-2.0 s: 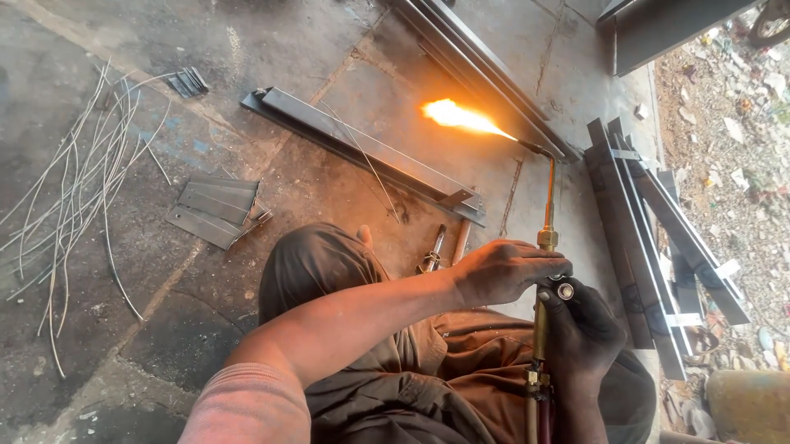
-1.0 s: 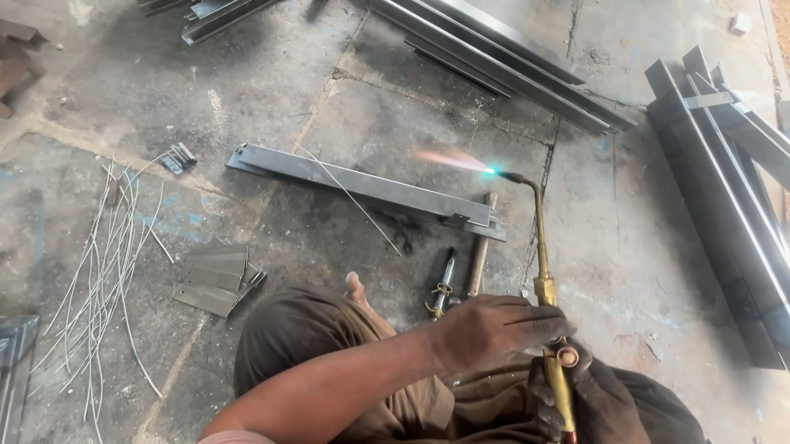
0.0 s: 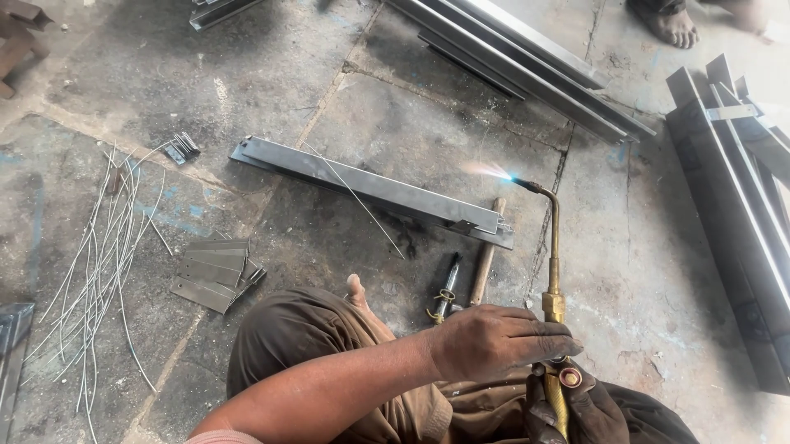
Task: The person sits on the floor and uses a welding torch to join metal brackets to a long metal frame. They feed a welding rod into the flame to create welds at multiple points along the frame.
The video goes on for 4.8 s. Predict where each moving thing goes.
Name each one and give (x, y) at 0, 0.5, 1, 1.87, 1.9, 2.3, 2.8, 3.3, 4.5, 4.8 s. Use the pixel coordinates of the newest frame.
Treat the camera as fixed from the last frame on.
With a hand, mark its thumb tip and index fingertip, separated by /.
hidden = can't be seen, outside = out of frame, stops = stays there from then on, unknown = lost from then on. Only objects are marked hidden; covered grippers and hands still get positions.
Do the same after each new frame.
brass welding torch: (553, 305) (564, 306) (530, 305) (461, 313) (460, 314) (461, 307) (454, 302) (482, 319) (461, 316) (455, 317)
thin welding rod: (360, 202) (360, 202) (360, 202) (360, 202) (360, 202) (360, 202) (360, 202) (352, 202) (347, 245) (360, 253)
left hand: (551, 355)/(576, 345) (543, 339)/(583, 338) (412, 170)/(415, 165) (455, 221)/(464, 236) (455, 220)/(464, 235) (445, 218)/(453, 232) (446, 219)/(452, 231) (359, 164)/(352, 176) (374, 228)/(372, 225) (390, 231)/(388, 227)
right hand: (581, 375)/(547, 358) (584, 382)/(551, 369) (542, 367)/(519, 358) (461, 364)/(479, 359) (460, 365)/(479, 361) (461, 357)/(480, 351) (456, 352)/(474, 352) (495, 381)/(496, 376) (463, 372)/(481, 332) (455, 375)/(472, 328)

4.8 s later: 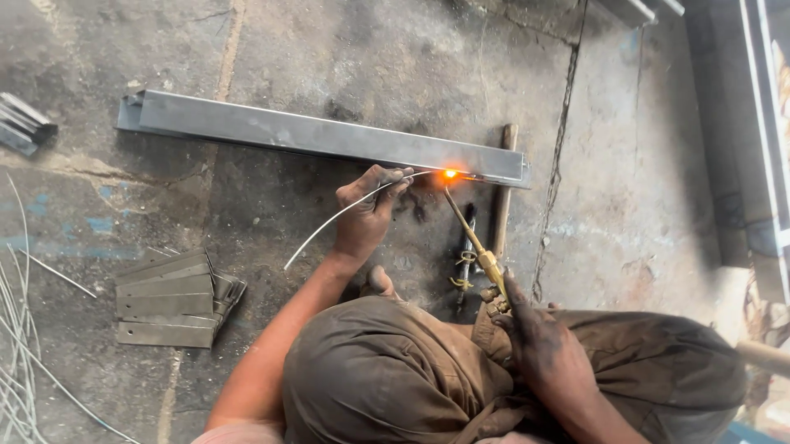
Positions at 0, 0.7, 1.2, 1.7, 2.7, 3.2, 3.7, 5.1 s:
brass welding torch: (488, 261) (493, 287) (514, 265) (494, 261) (495, 263) (549, 265) (498, 285) (501, 279)
long metal frame: (327, 138) (327, 138) (352, 156) (335, 162) (324, 162) (322, 154) stops
thin welding rod: (355, 203) (417, 154) (494, 200) (465, 208) (468, 207) (400, 209) (326, 210) (348, 218)
left hand: (405, 181)/(402, 177) (412, 142)/(423, 133) (478, 204)/(480, 182) (454, 198)/(457, 183) (458, 201)/(456, 187) (419, 134)/(433, 116) (351, 205)/(345, 191) (391, 205)/(390, 192)
right hand: (502, 323)/(509, 270) (518, 346)/(521, 301) (534, 311)/(504, 304) (515, 309)/(485, 302) (519, 312)/(487, 302) (569, 328)/(539, 316) (522, 354)/(528, 309) (521, 344)/(525, 291)

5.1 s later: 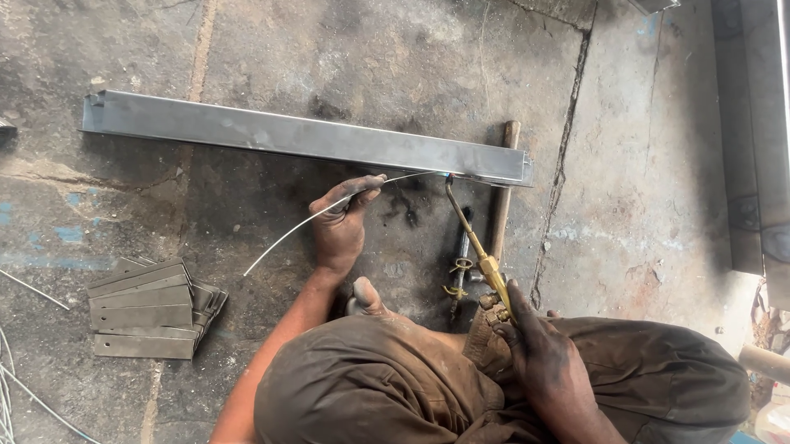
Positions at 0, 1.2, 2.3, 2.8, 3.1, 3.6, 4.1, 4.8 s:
left hand: (377, 191)/(376, 179) (378, 190)/(378, 179) (381, 189)/(380, 180) (381, 188)/(381, 177) (384, 188)/(384, 176) (386, 185)/(384, 172) stops

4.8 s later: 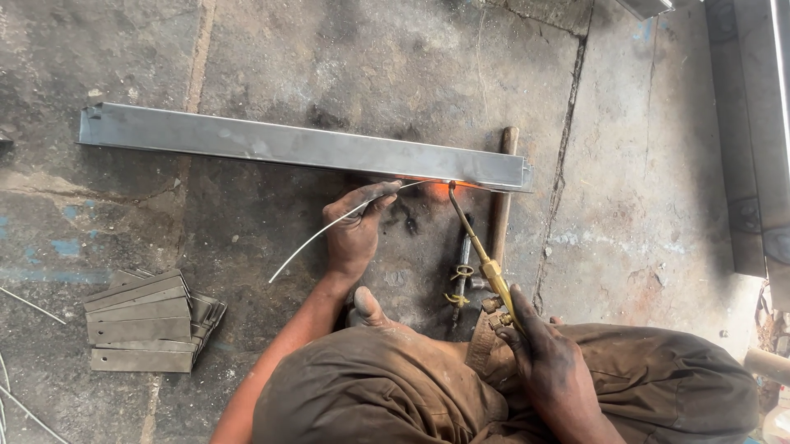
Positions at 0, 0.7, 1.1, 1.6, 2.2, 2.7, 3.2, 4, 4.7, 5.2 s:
brass welding torch: (491, 269) (490, 270) (484, 264) (471, 254) (586, 244) (712, 233) (708, 229) (688, 219) hidden hidden
long metal frame: (306, 148) (306, 148) (306, 148) (306, 148) (337, 124) (448, 148) (547, 157) (572, 162) (556, 152) (546, 151)
thin welding rod: (348, 213) (338, 212) (317, 214) hidden hidden hidden (396, 125) (425, 72) (437, 119) (298, 17)
left hand: (393, 197)/(393, 183) (385, 195)/(385, 182) (366, 198)/(369, 187) (229, 174)/(247, 156) (198, 101)/(198, 55) (342, 163)/(341, 107) (405, 160)/(421, 115) (429, 106)/(428, 65) (450, 126)/(460, 113) (273, 45)/(286, 34)
right hand: (505, 333)/(516, 283) (506, 335)/(515, 282) (497, 325)/(507, 278) (499, 311)/(506, 281) (658, 193)/(642, 171) (683, 297)/(662, 264) (676, 294)/(659, 262) (646, 275)/(635, 264) unknown

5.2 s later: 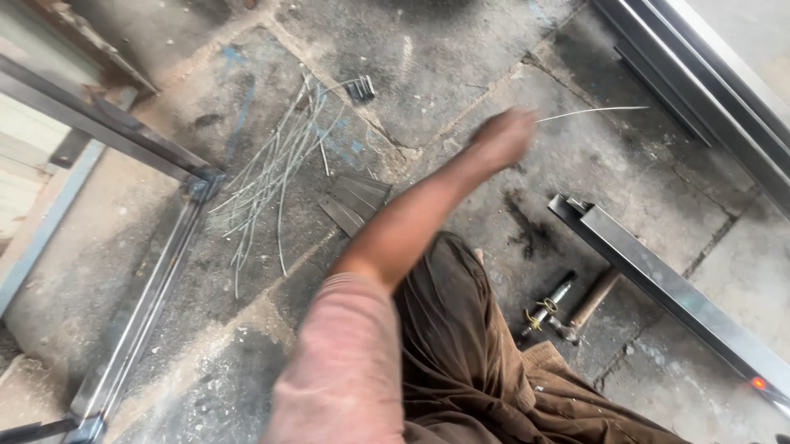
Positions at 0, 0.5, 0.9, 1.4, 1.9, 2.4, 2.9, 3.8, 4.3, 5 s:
brass welding torch: hidden hidden (783, 402) (683, 338) (707, 358) (699, 358) (634, 373) (617, 348) (592, 344) (597, 337)
long metal frame: (676, 296) (676, 296) (676, 296) (676, 296) (676, 296) (676, 296) (686, 314) (693, 332) (703, 352) (699, 353)
thin welding rod: (549, 118) (456, 203) stops
flat metal bracket plate: hidden hidden (348, 194) (475, 134) hidden hidden hidden hidden hidden hidden
left hand: (527, 124)/(535, 124) (386, 179)/(386, 184) (367, 208)/(329, 181) (490, 143)/(494, 136) (577, 247)/(576, 237) (588, 237)/(584, 239) (617, 247)/(616, 242) (602, 250)/(600, 253) (591, 249)/(599, 257) (590, 246)/(596, 255)

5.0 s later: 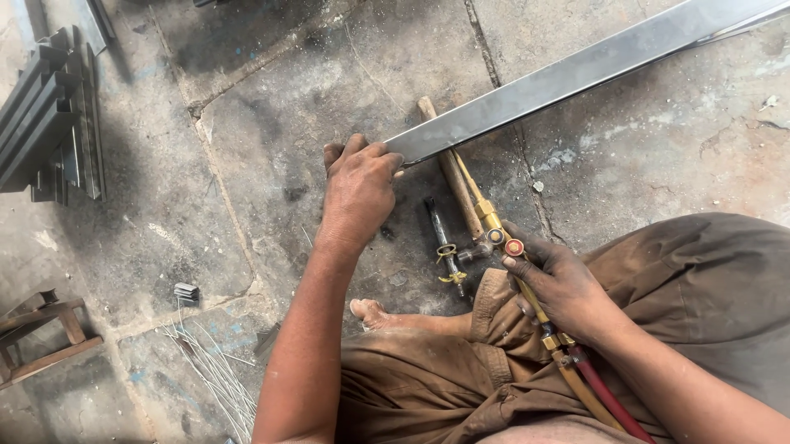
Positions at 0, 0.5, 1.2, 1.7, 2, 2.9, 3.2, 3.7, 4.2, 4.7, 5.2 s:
brass welding torch: (486, 210) (486, 210) (488, 211) (489, 213) (490, 213) (487, 212) (486, 213) (487, 213) (499, 207) (540, 195) hidden
long metal frame: (574, 76) (576, 77) (574, 78) (571, 80) (571, 81) (578, 82) (579, 84) (577, 83) (585, 76) (561, 72) (457, 113)
left hand: (381, 173)/(399, 162) (387, 172)/(401, 164) (384, 175)/(402, 166) (386, 176)/(403, 166) (387, 177)/(404, 166) (388, 175)/(404, 166) (387, 178)/(403, 166) (388, 178)/(403, 168) (389, 177)/(404, 167) (400, 154)/(400, 138) (214, 297)/(203, 287)
right hand: (504, 262)/(500, 228) (506, 262)/(503, 228) (507, 263)/(503, 226) (509, 267)/(507, 233) (510, 266)/(506, 228) (511, 268)/(505, 230) (507, 267)/(503, 227) (504, 266)/(502, 230) (515, 265)/(510, 223) (557, 258)/(556, 215) (577, 216)/(580, 203)

